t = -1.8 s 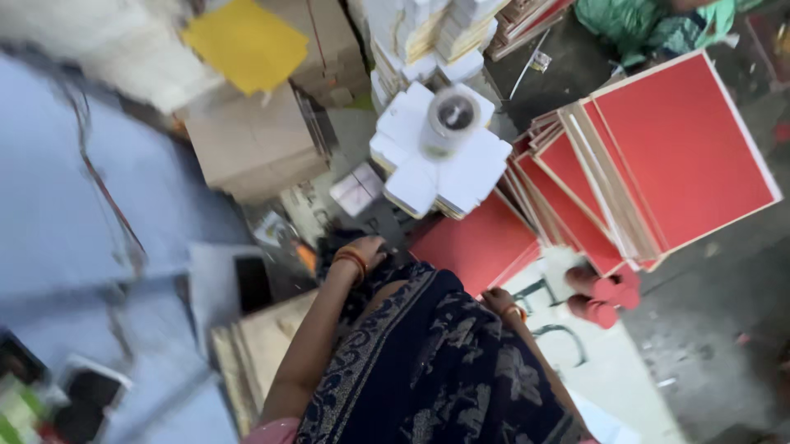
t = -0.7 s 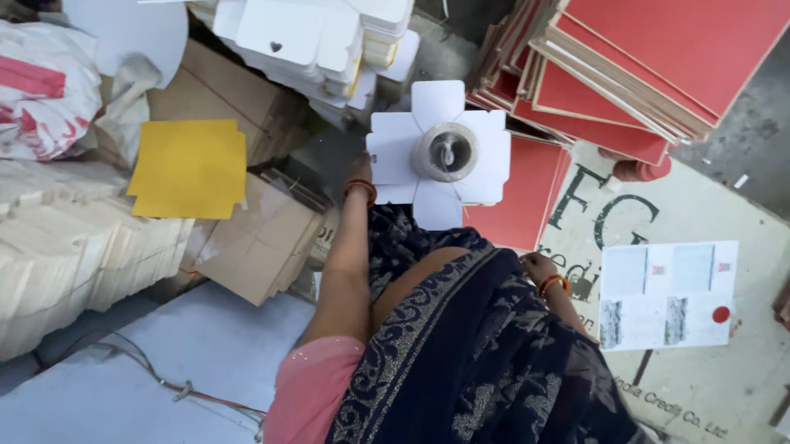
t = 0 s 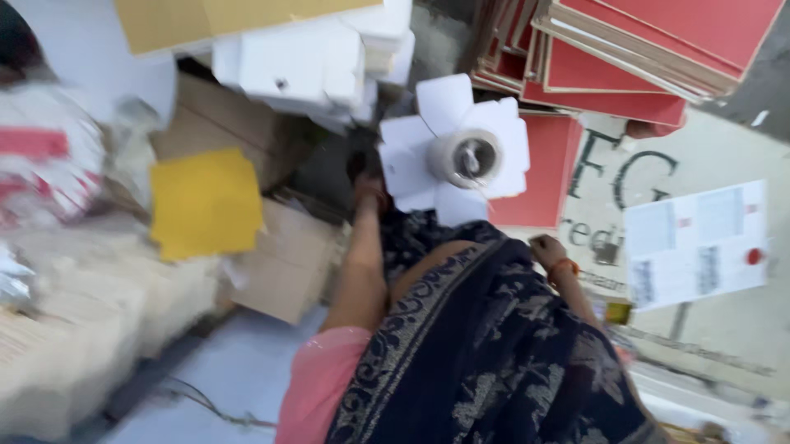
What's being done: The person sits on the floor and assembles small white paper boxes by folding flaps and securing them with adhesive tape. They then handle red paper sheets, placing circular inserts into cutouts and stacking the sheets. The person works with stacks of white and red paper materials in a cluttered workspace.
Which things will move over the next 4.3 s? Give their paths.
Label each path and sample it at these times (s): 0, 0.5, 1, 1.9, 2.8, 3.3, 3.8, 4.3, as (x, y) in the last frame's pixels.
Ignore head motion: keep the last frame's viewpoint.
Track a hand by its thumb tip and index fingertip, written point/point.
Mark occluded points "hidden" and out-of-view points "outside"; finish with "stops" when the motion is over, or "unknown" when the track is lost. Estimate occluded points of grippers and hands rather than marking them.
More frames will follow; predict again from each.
left hand: (386, 161)/(381, 160) (393, 161)/(387, 159) (397, 163)/(397, 159) (388, 158)/(396, 154) (388, 156)/(396, 153) (393, 159)/(387, 157) stops
right hand: (518, 233)/(521, 233) (490, 242)/(494, 233) (501, 270)/(504, 264) (390, 195)/(359, 170) (397, 180)/(377, 178) (394, 178)/(374, 175) stops

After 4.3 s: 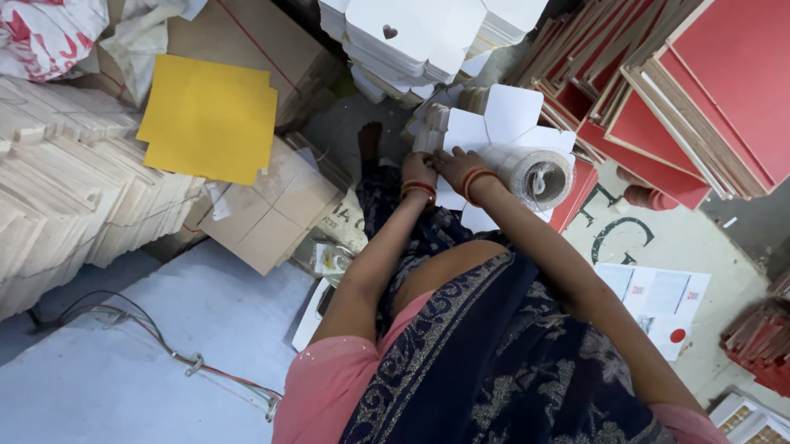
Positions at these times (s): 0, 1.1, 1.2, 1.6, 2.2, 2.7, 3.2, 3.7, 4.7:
left hand: (438, 150)/(431, 143) (442, 146)/(441, 145) (443, 144)/(442, 145) (442, 146)/(434, 143) (443, 146)/(451, 147) (443, 140)/(445, 147) (433, 154)/(430, 159) (417, 163)/(413, 160) (495, 258)/(498, 253)
right hand: (437, 170)/(418, 158) (438, 171)/(423, 163) (444, 179)/(424, 163) (429, 175)/(425, 164) (436, 189)/(424, 176) (437, 185)/(428, 171) (435, 184)/(425, 170) (440, 187)/(425, 172) (496, 270)/(512, 255)

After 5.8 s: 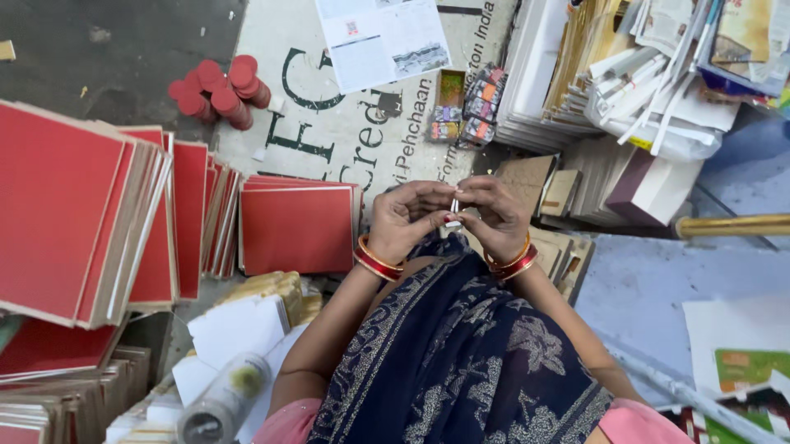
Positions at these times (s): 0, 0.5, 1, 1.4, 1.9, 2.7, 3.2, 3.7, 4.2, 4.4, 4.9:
small gold and white folded paper piece: (454, 215) outside outside outside outside outside hidden hidden hidden hidden hidden
left hand: (447, 213)/(448, 186) outside outside outside outside outside outside outside outside outside outside
right hand: (457, 215)/(458, 194) outside outside outside outside outside outside outside outside outside outside

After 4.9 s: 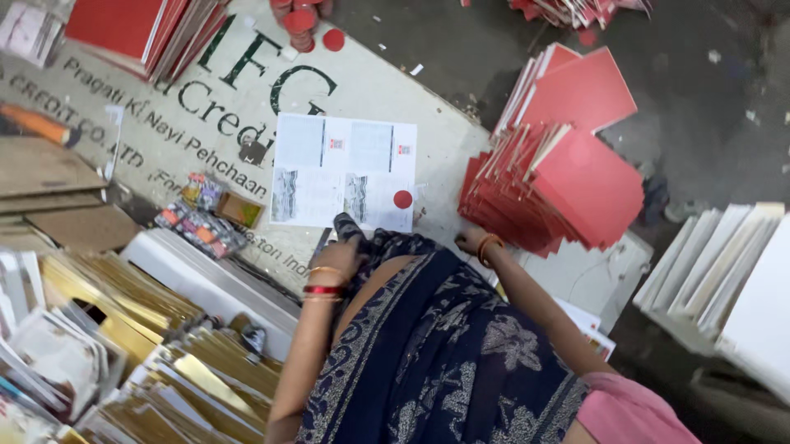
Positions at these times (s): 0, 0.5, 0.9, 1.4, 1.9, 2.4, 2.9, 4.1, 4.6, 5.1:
left hand: (361, 257)/(355, 242) (372, 250)/(366, 231) (339, 238)/(334, 223) (313, 232)/(308, 215) (293, 220)/(288, 207) (309, 180)/(304, 175) (359, 131)/(358, 128) (372, 47)/(365, 43) unknown
right hand: (446, 244)/(448, 243) (459, 250)/(461, 252) (432, 246)/(434, 243) (427, 251)/(428, 247) (404, 229)/(411, 227) (389, 190)/(393, 190) (400, 122)/(399, 122) unknown

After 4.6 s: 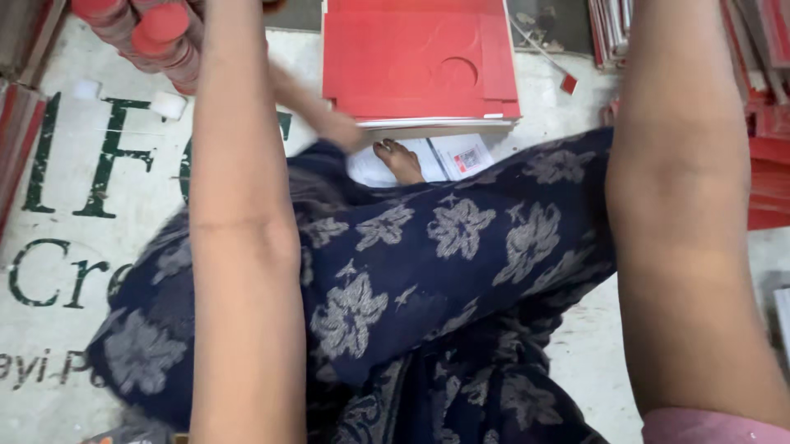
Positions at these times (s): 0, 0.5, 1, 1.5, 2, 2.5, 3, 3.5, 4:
bunch of red sheets with circular die-cuts: (417, 55) (417, 55) (415, 68) (415, 53) outside outside outside (365, 151) (338, 168)
red cardboard disc: hidden hidden hidden (490, 26) (515, 8) (473, 21) (459, 44) (436, 180) (419, 195)

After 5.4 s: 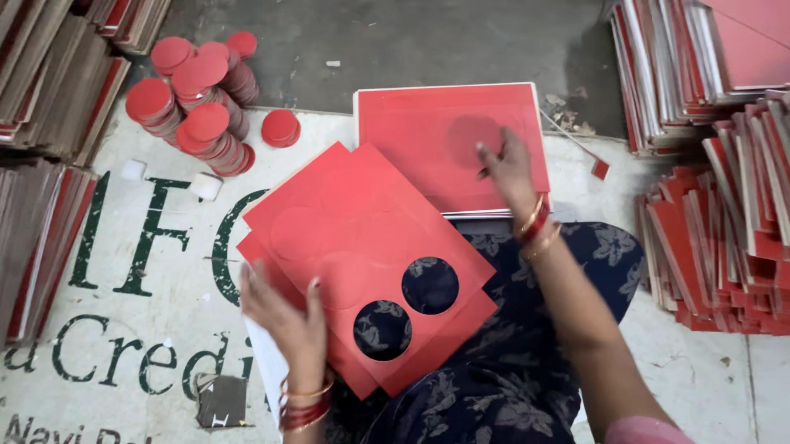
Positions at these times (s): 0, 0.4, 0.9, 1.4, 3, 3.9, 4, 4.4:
bunch of red sheets with circular die-cuts: (367, 265) (371, 261) (432, 189) (596, 118) hidden hidden hidden hidden
red cardboard disc: (474, 142) (485, 155) (485, 155) (485, 155) (485, 155) (503, 140) (550, 172) (611, 203)
left hand: (321, 281)/(266, 266) (322, 305)/(296, 295) (347, 248)/(310, 212) (425, 198)/(421, 161) (416, 168)/(413, 153) (436, 200)/(427, 166) (421, 183)/(404, 156) (378, 157)/(349, 155)
right hand: (474, 150)/(483, 146) (463, 186)/(466, 192) (523, 268)/(540, 205) (631, 254)/(692, 202) (684, 91)/(723, 65) (485, 171)/(500, 133) (534, 164)/(564, 131) (516, 143)/(535, 167)

